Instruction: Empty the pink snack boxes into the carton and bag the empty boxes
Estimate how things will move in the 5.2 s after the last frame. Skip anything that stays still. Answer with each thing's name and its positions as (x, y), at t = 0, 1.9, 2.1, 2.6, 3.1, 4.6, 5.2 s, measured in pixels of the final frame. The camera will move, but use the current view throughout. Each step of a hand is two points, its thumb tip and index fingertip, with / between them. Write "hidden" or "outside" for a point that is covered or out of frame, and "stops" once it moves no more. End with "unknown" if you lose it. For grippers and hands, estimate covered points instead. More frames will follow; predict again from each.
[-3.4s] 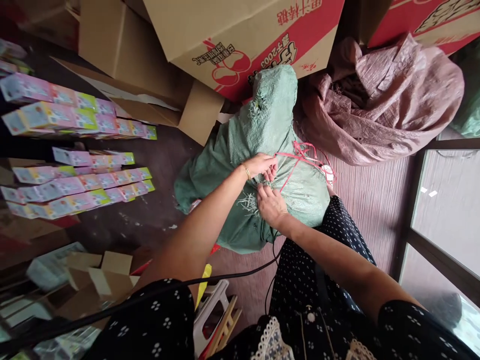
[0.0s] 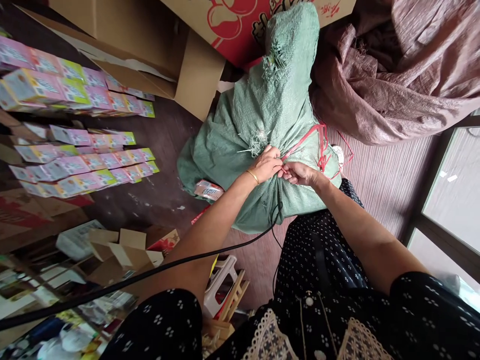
pink plastic string: (304, 143) (288, 156) (289, 158) (275, 162) (285, 161) (297, 145) (297, 142)
left hand: (279, 166)/(278, 171) (246, 150)/(241, 151) (246, 153)/(243, 156) (234, 152)/(234, 164) (241, 141)/(239, 153) (295, 145)/(292, 151) (288, 149)/(284, 153)
right hand: (280, 170)/(282, 172) (304, 141)/(315, 150) (308, 141)/(318, 148) (300, 135)/(313, 145) unknown

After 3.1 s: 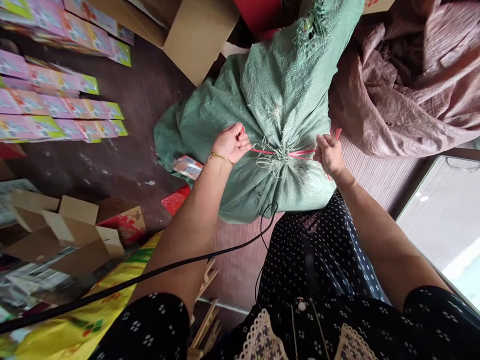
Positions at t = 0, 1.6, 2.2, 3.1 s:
pink plastic string: (289, 154) (308, 140) (308, 137) (311, 131)
left hand: (244, 121)/(240, 134) (304, 140)/(300, 145) (299, 142)/(292, 146) (291, 139)/(290, 143)

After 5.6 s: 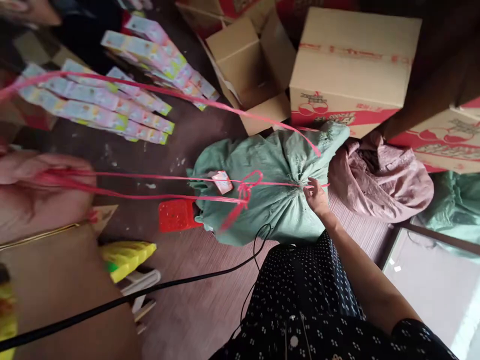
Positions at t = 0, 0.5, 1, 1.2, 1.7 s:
pink plastic string: (241, 188) (202, 241) (201, 245) (211, 236) (199, 242)
right hand: (304, 188)/(307, 179) (232, 243)/(227, 231) (274, 211)/(275, 201) (298, 199)/(299, 189) (269, 218)/(266, 212)

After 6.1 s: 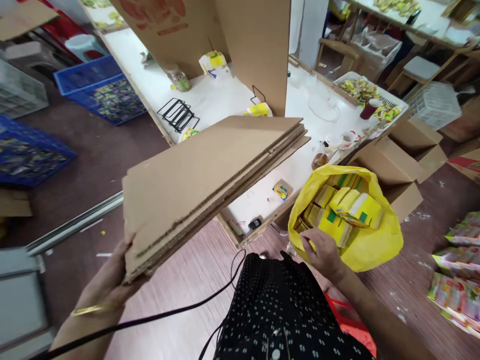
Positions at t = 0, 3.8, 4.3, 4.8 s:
right hand: (303, 238)/(299, 240) outside unknown

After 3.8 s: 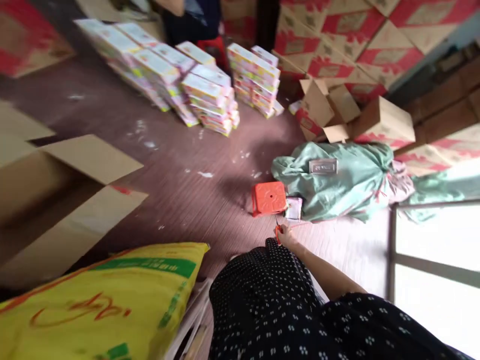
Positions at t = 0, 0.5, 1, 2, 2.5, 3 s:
pink plastic string: (337, 216) (337, 216) (337, 216) (373, 184) (378, 181) (377, 181)
red-handled scissors: (278, 231) (342, 242) (400, 252) (386, 196) (400, 194) (384, 180)

